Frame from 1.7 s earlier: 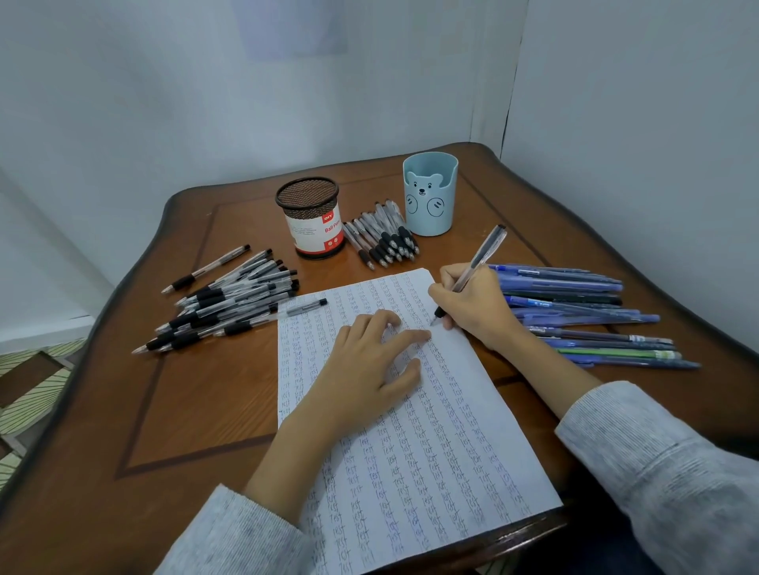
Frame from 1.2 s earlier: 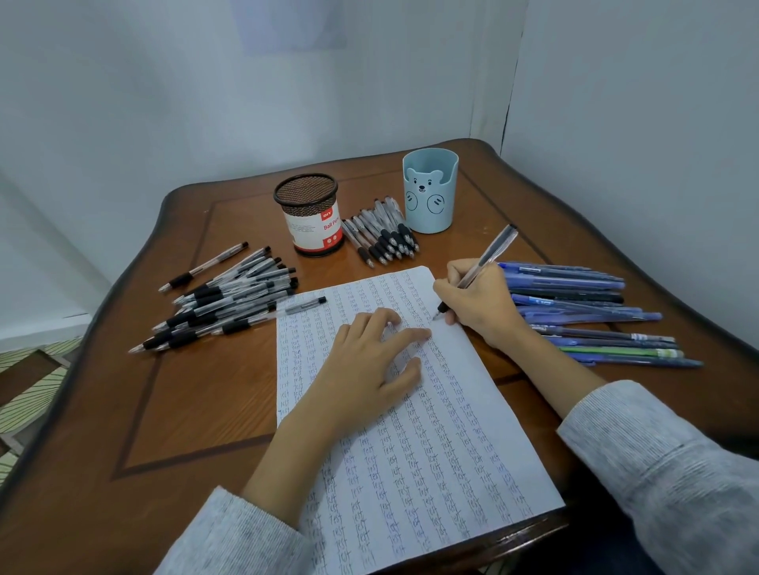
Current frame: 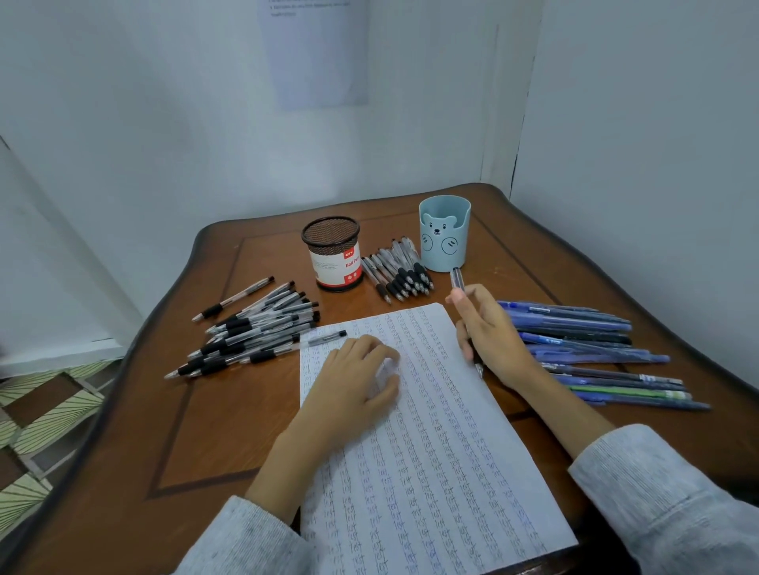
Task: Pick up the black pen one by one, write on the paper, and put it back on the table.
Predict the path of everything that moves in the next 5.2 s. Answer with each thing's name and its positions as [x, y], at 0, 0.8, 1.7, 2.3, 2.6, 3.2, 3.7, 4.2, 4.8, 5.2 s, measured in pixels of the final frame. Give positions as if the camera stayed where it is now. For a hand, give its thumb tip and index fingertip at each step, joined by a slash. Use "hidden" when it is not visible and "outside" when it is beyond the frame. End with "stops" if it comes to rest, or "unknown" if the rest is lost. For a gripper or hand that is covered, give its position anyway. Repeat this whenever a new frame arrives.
clear pen with black grip: [466, 320] [414, 258] hidden hidden hidden hidden hidden hidden hidden hidden
clear pen with black grip: [294, 346] [294, 346] [294, 346] [301, 335] [438, 298] [504, 331] [490, 313] [488, 312] stops
left hand: [399, 372]/[405, 354] [398, 370]/[398, 346] [373, 379]/[375, 352] [334, 397]/[335, 369] [333, 396]/[337, 370] [406, 391]/[411, 368] [433, 398]/[441, 364] stops
right hand: [451, 293]/[445, 301] [425, 274]/[427, 255] [381, 318]/[368, 320] [340, 315]/[338, 314] [443, 244]/[422, 254] [475, 280]/[448, 282] [463, 290]/[444, 324] [444, 318]/[459, 340] [446, 327]/[456, 340] [448, 329]/[458, 341]

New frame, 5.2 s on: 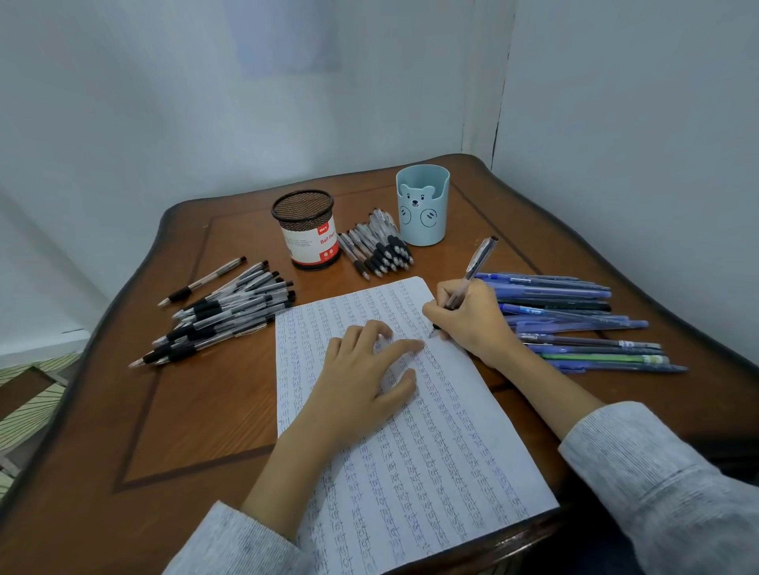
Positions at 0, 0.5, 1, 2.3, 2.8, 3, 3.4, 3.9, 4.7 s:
clear pen with black grip: [464, 286] [467, 286] [471, 283] [425, 285] [373, 215] [366, 233] hidden hidden hidden
left hand: [415, 369]/[424, 339] [414, 370]/[426, 340] [414, 370]/[426, 340] [361, 344]/[364, 326] [361, 340]/[361, 314] [360, 339]/[360, 313] [355, 337]/[356, 317] [294, 367]/[299, 337] [291, 370]/[295, 341]
right hand: [428, 304]/[439, 316] [429, 303]/[440, 315] [433, 296]/[442, 311] [431, 295]/[411, 267] [380, 226]/[387, 214] [375, 233]/[383, 223] [385, 241]/[382, 229] [324, 289]/[313, 288] [307, 302]/[305, 297]

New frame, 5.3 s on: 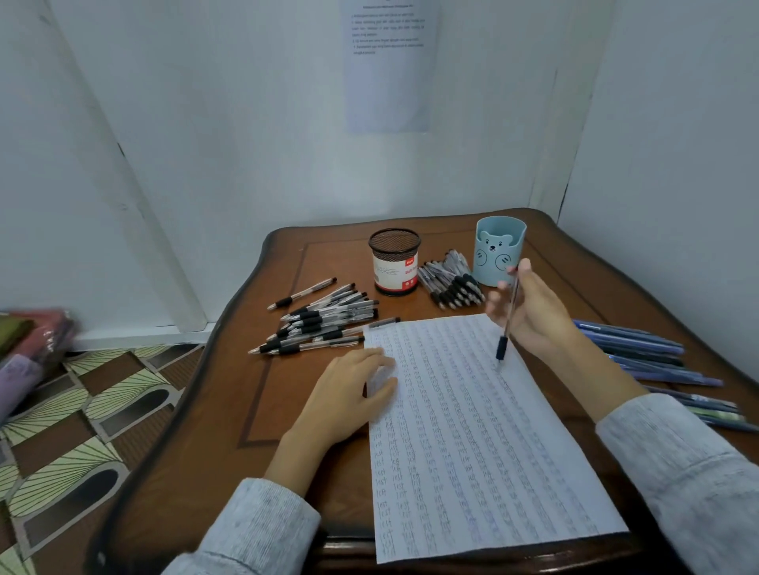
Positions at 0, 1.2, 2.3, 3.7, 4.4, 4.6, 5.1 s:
clear pen with black grip: [509, 317] [550, 323] [539, 326] [543, 324] [520, 326] [515, 319] [478, 252]
left hand: [396, 377]/[400, 356] [503, 398]/[501, 369] [505, 396]/[504, 374] [504, 397]/[503, 372] [438, 368]/[436, 350] [444, 372]/[440, 355] [446, 371]/[441, 353]
right hand: [521, 262]/[501, 271] [502, 318]/[518, 342] [506, 337]/[519, 348] [517, 306]/[516, 321] [513, 313]/[503, 318] [508, 334]/[502, 305] [481, 268]/[488, 256]

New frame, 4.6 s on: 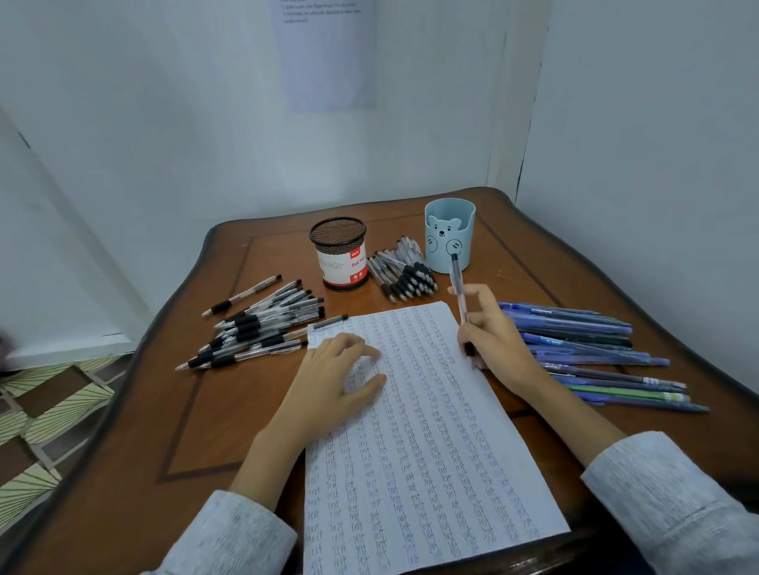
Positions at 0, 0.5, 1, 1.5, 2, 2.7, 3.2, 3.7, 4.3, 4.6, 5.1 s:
clear pen with black grip: [463, 311] [425, 239] [415, 258] hidden hidden hidden hidden hidden hidden hidden hidden
clear pen with black grip: [300, 332] [300, 332] [300, 332] [300, 332] [299, 333] [449, 303] [498, 310] [491, 317] stops
left hand: [387, 375]/[386, 354] [392, 373]/[388, 352] [391, 373]/[387, 352] [365, 372]/[365, 349] [347, 378]/[349, 349] [345, 376]/[347, 351] [417, 382]/[422, 356] [434, 398]/[443, 369] stops
right hand: [456, 326]/[449, 296] [428, 257]/[436, 243] [415, 255]/[419, 245] [384, 302]/[370, 303] [337, 321]/[334, 315] [451, 240]/[436, 256] [493, 278]/[449, 295] [442, 316]/[459, 327] [462, 323]/[473, 336] [457, 326]/[469, 339] [457, 328]/[470, 338]

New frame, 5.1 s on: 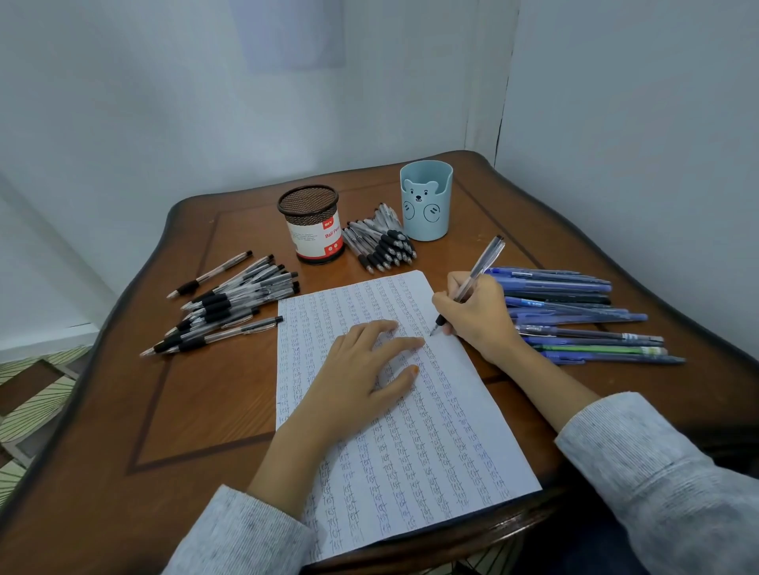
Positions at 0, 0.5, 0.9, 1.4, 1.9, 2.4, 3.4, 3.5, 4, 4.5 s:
clear pen with black grip: [468, 285] [471, 285] [470, 285] [446, 287] [443, 293] [401, 219] hidden hidden hidden hidden
clear pen with black grip: [225, 334] [225, 334] [225, 334] [225, 334] [225, 334] [225, 334] [225, 334] [225, 334] [225, 334] [274, 300]
left hand: [415, 367]/[425, 339] [415, 367]/[425, 340] [415, 367]/[426, 339] [394, 345]/[398, 323] [350, 329]/[356, 307] [359, 330]/[362, 310] [357, 330]/[357, 310] [347, 335]/[349, 313] [282, 380]/[284, 343] [281, 380]/[288, 349]
right hand: [437, 295]/[450, 305] [439, 293]/[452, 304] [440, 293]/[450, 306] [428, 275]/[422, 274] [430, 274]/[424, 284] [417, 232]/[419, 224] [393, 271]/[378, 271] [383, 294]/[369, 296] [277, 314]/[275, 308] [318, 267]/[314, 272]

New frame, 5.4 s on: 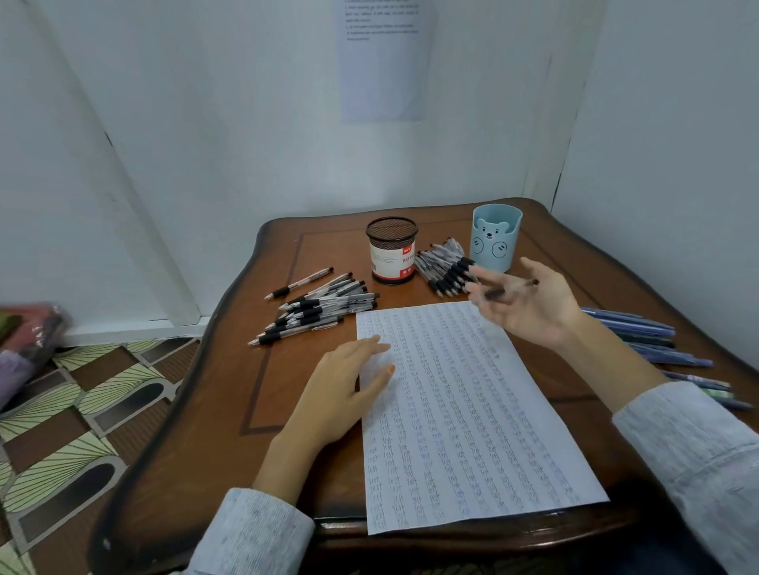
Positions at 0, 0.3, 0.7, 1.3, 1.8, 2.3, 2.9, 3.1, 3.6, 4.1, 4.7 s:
clear pen with black grip: [510, 288] [541, 306] [559, 311] [544, 314] [541, 318] [539, 318] [544, 317] [544, 317] [547, 311] [520, 326] [504, 322]
left hand: [392, 364]/[395, 341] [467, 371]/[468, 344] [492, 386]/[491, 360] [490, 387]/[501, 366] [494, 387]/[499, 368] [493, 386]/[498, 368] [493, 387]/[498, 367] [494, 388]/[498, 368] [493, 387]/[498, 367] [486, 381]/[491, 357] [446, 355]/[439, 335]
right hand: [515, 263]/[477, 275] [517, 286]/[510, 305] [508, 305]/[527, 325] [493, 314]/[511, 332] [504, 328]/[519, 341] [504, 330]/[518, 342] [506, 328]/[522, 340] [507, 328]/[524, 340] [515, 297]/[516, 317] [498, 312]/[509, 297] [502, 327]/[493, 300]

